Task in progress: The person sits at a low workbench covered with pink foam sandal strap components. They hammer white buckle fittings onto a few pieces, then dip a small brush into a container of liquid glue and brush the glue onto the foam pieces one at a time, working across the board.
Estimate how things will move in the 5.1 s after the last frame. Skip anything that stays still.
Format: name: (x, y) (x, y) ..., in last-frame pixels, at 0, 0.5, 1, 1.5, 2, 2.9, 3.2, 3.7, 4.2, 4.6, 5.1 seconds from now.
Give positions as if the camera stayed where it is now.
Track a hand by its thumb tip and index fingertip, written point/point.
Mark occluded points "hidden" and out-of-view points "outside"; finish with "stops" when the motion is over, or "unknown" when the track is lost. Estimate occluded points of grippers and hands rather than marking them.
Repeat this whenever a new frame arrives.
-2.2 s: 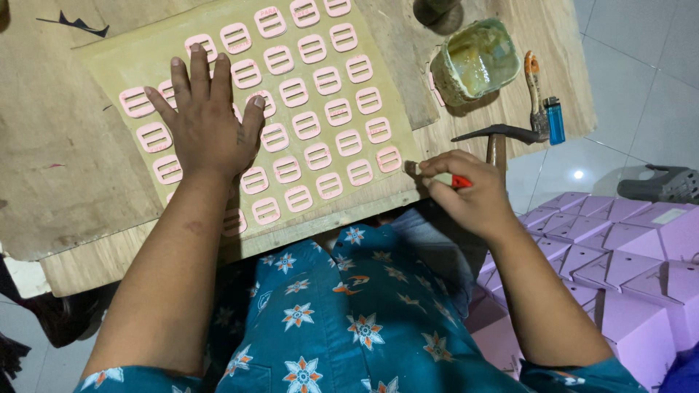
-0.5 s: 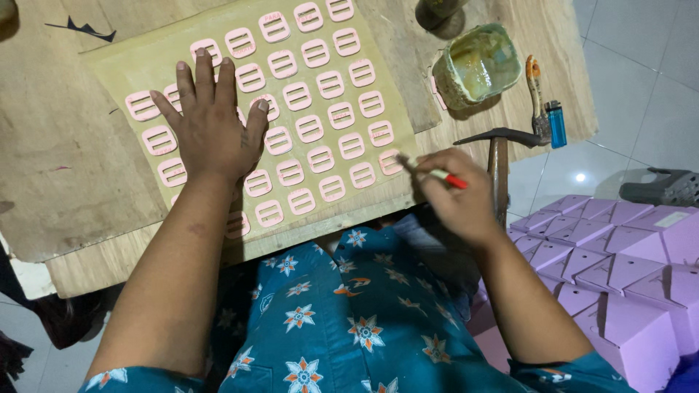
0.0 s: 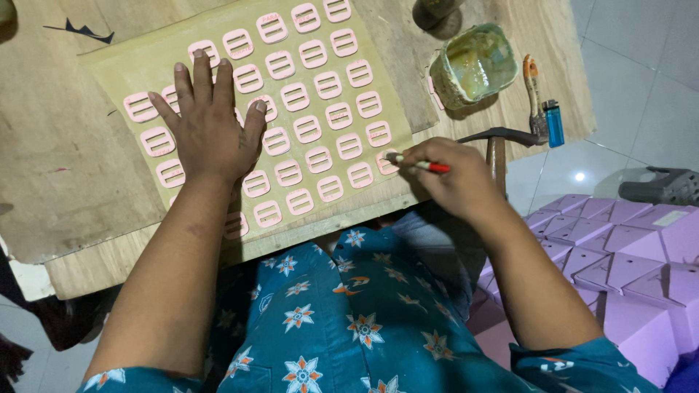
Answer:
small glue brush with red-tipped handle: (418, 164) (420, 157) (423, 167) (432, 158) (409, 154) (495, 48) (487, 59) (512, 86) (544, 97) (383, 190) (391, 166)
small square plastic glue container: (474, 67) (474, 67) (474, 67) (474, 67) (474, 67) (474, 67) (471, 68) (489, 93) (485, 98) stops
right hand: (417, 170)/(412, 160) (413, 161)/(412, 151) (412, 169)/(416, 163) (418, 151)/(426, 149) (402, 161)/(400, 150) (484, 51)/(497, 36) (472, 62)/(483, 50) (497, 81)/(510, 74) (531, 96)/(540, 92) (376, 198)/(374, 187) (373, 165)/(383, 160)

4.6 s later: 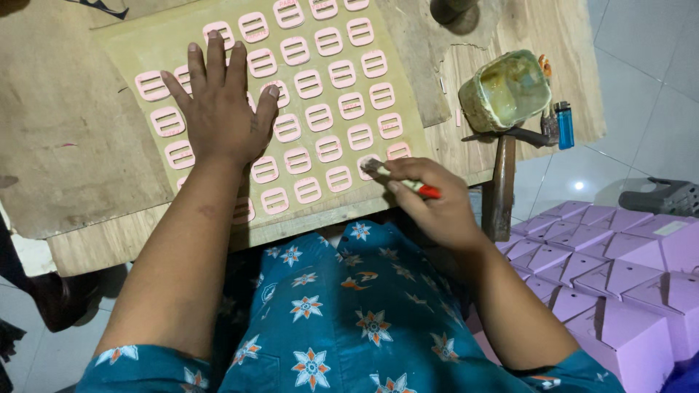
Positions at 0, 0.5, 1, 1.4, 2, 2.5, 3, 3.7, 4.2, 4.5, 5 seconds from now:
small glue brush with red-tipped handle: (402, 180) (411, 156) (595, 131) (553, 120) (433, 243) (594, 220) (540, 252) (503, 274) (511, 235) (389, 236) (489, 205)
small square plastic glue container: (506, 92) (506, 92) (506, 92) (528, 104) (394, 196) (331, 188) (299, 193) (314, 189) (341, 201) (344, 209) (259, 141)
left hand: (276, 91)/(238, 47) (275, 89)/(237, 46) (275, 89)/(228, 25) (272, 109)/(229, 48) (377, 211)/(376, 172) (319, 223)/(302, 168) (283, 226)/(284, 179) (288, 219)/(291, 173) (328, 240)/(314, 182) (339, 253)/(318, 189) (242, 181)/(229, 147)
right hand: (395, 187)/(393, 177) (393, 154)/(403, 149) (611, 104)/(602, 100) (505, 138)/(588, 83) (419, 270)/(444, 186) (604, 200)/(582, 183) (500, 278)/(484, 285) (488, 259)/(492, 249) (546, 238)/(500, 216) (379, 248)/(379, 225) (491, 199)/(467, 198)

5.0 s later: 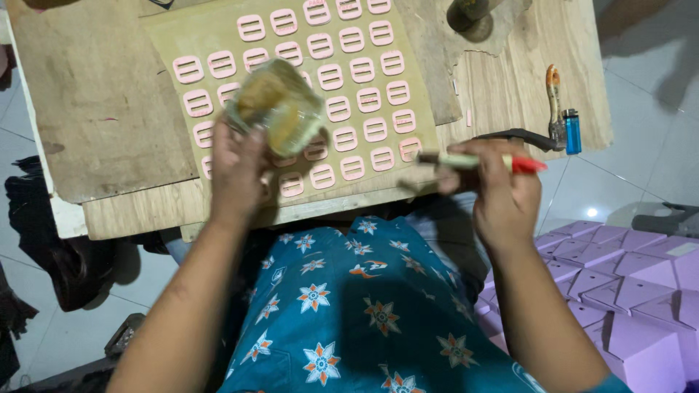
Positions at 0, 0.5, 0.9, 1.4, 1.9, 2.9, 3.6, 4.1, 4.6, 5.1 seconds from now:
small glue brush with red-tipped handle: (481, 162) (426, 155) (410, 135) (401, 156) (392, 174) (403, 186) (399, 187) (416, 153) (398, 158) (400, 162)
small square plastic glue container: (276, 108) (244, 97) (244, 94) (244, 94) (246, 96) (249, 95) stops
left hand: (260, 129)/(250, 103) (224, 114)/(217, 88) (224, 114)/(218, 85) (225, 114)/(219, 84) (227, 115)/(219, 84) (233, 114)/(221, 84) (233, 111)/(224, 83) stops
right hand: (482, 155)/(460, 156) (414, 153)/(420, 148) (398, 139)/(398, 133) (390, 164)/(391, 156) (381, 177)/(385, 166) (399, 195)/(393, 188) (394, 193)/(388, 184) (405, 158)/(405, 148) (396, 166)/(392, 159) (395, 170)/(392, 165)

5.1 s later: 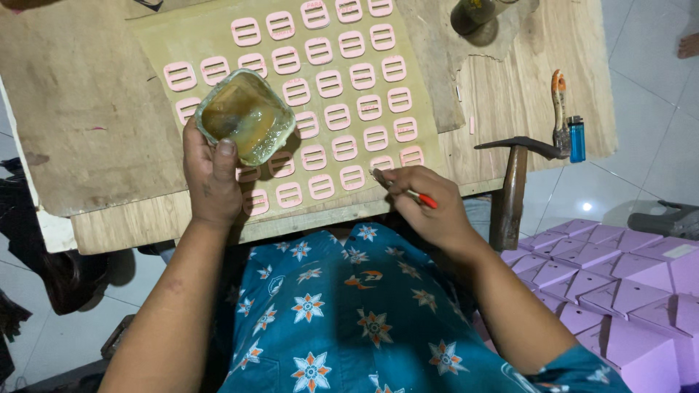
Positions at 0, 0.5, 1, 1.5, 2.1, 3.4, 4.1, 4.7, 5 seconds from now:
small glue brush with red-tipped handle: (404, 189) (418, 175) (411, 176) (421, 170) (394, 180) (420, 157) (259, 126) (471, 134) (474, 135)
small square plastic glue container: (245, 117) (241, 122) (244, 125) (241, 121) (240, 120) (242, 118) (226, 119) (237, 119) (243, 117)
left hand: (229, 142)/(219, 106) (224, 148)/(213, 110) (226, 153)/(215, 112) (223, 149)/(214, 108) (223, 146)/(213, 108) (224, 144)/(214, 106) (218, 136)/(199, 94) (221, 145)/(207, 102) (228, 143)/(214, 104)
right hand: (399, 197)/(397, 192) (410, 184)/(404, 187) (410, 184)/(404, 187) (414, 178)/(407, 175) (383, 187)/(379, 181) (406, 158)/(409, 152) (253, 139)/(248, 121) (465, 126)/(471, 124) (469, 126)/(473, 125)

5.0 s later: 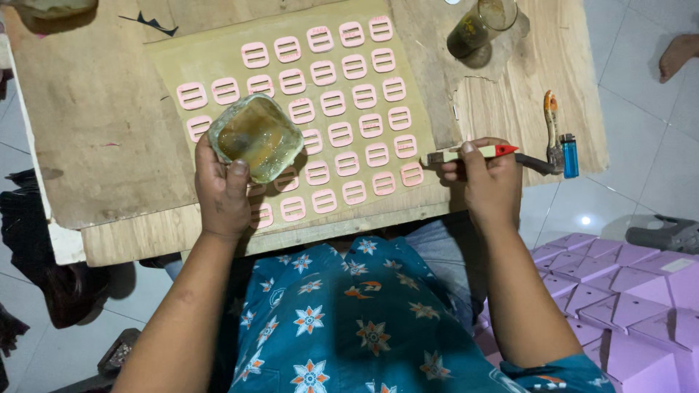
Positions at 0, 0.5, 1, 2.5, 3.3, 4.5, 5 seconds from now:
small glue brush with red-tipped handle: (472, 154) (453, 134) (444, 123) (429, 154) (432, 141) (440, 150) (439, 168)
right hand: (467, 145)/(471, 144) (445, 129)/(451, 128) (433, 123)/(438, 121) (416, 157)/(420, 152) (423, 143)/(427, 138) (430, 157)/(425, 159) (431, 171)/(431, 163)

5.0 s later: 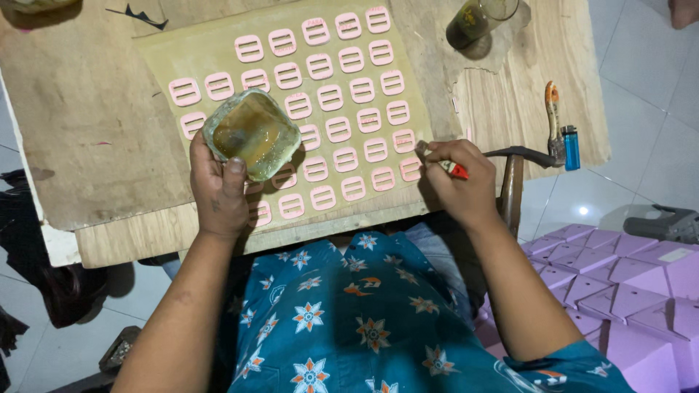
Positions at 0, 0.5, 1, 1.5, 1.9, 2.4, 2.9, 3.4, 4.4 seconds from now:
small glue brush with red-tipped handle: (442, 162) (412, 158) (374, 149) (274, 138) (438, 117) (405, 126) (427, 138) (422, 157) (470, 146)
small square plastic glue container: (252, 134) (251, 135) (242, 136) (233, 136) (240, 135) (245, 136) (245, 137) (250, 140) (261, 155)
left hand: (239, 160)/(219, 119) (238, 160)/(219, 119) (225, 159)/(210, 117) (223, 157)/(207, 116) (224, 159)/(210, 118) (231, 159)/(218, 120) (232, 163)/(217, 122) (237, 165)/(219, 124) (246, 178)/(230, 136)
right hand: (434, 165)/(434, 157) (405, 166)/(401, 155) (371, 160)/(363, 146) (274, 154)/(265, 137) (432, 110)/(444, 108) (393, 123)/(402, 116) (425, 142)/(425, 132) (423, 164)/(419, 157) (468, 147)/(470, 137)

